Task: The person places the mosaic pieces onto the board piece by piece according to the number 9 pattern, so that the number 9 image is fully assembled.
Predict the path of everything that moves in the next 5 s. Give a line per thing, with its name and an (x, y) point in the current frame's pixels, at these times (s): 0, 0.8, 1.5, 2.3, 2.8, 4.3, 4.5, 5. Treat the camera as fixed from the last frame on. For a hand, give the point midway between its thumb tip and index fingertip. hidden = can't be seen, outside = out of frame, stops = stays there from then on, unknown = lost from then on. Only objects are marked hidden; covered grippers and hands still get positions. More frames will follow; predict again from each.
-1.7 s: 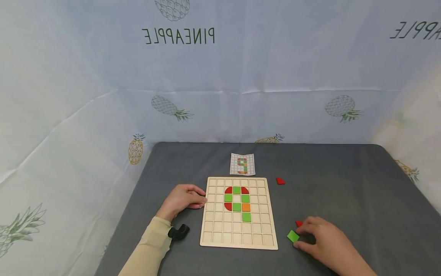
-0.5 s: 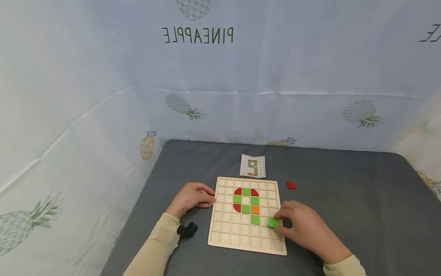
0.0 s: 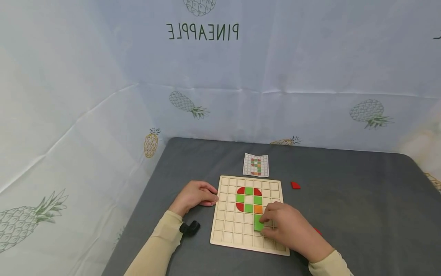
red quarter-circle tile: (317, 232) (317, 232) (317, 232) (317, 232) hidden (308, 225) (303, 225) (303, 222)
right hand: (263, 232) (262, 233) (262, 234) (262, 233) (283, 229) (310, 237) (304, 235) (306, 230)

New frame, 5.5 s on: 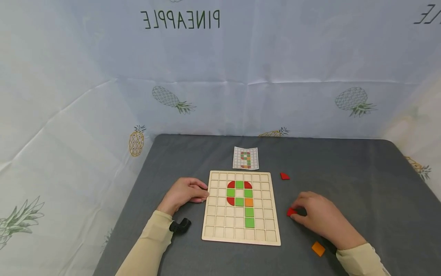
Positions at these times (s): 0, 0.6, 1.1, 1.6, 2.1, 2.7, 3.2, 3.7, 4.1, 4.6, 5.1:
red quarter-circle tile: (291, 212) (291, 214) (282, 215) (262, 222) (253, 230) (252, 236) stops
right hand: (292, 219) (291, 221) (281, 222) (262, 227) (251, 235) (253, 241) (251, 242) (256, 237) (285, 240) (322, 259) (322, 258)

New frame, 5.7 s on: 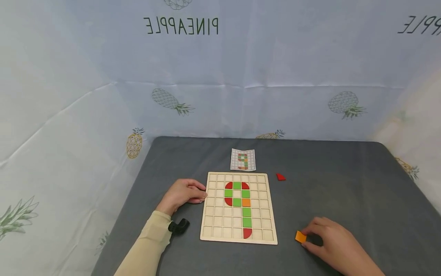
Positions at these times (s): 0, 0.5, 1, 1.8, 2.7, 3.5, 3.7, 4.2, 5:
orange square tile: (301, 237) (274, 222) (249, 222) (237, 231) stops
right hand: (303, 248) (276, 231) (251, 228) (238, 237) (238, 238) (238, 238) (238, 239) (238, 239) (249, 222)

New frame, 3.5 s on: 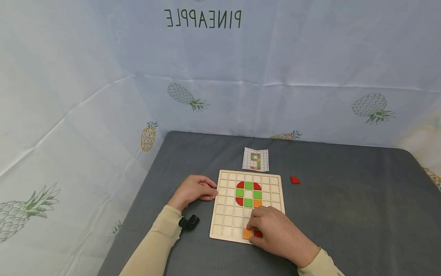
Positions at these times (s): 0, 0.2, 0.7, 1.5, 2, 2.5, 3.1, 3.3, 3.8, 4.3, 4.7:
red quarter-circle tile: (295, 180) (295, 180) (295, 180) (295, 180) (295, 180) (296, 181) (291, 177) (291, 178) (290, 181) (280, 190) (258, 204)
right hand: (249, 239) (249, 240) (249, 240) (261, 225) (294, 201) (302, 191) (292, 183) (291, 183) (292, 187) (280, 198) (259, 210)

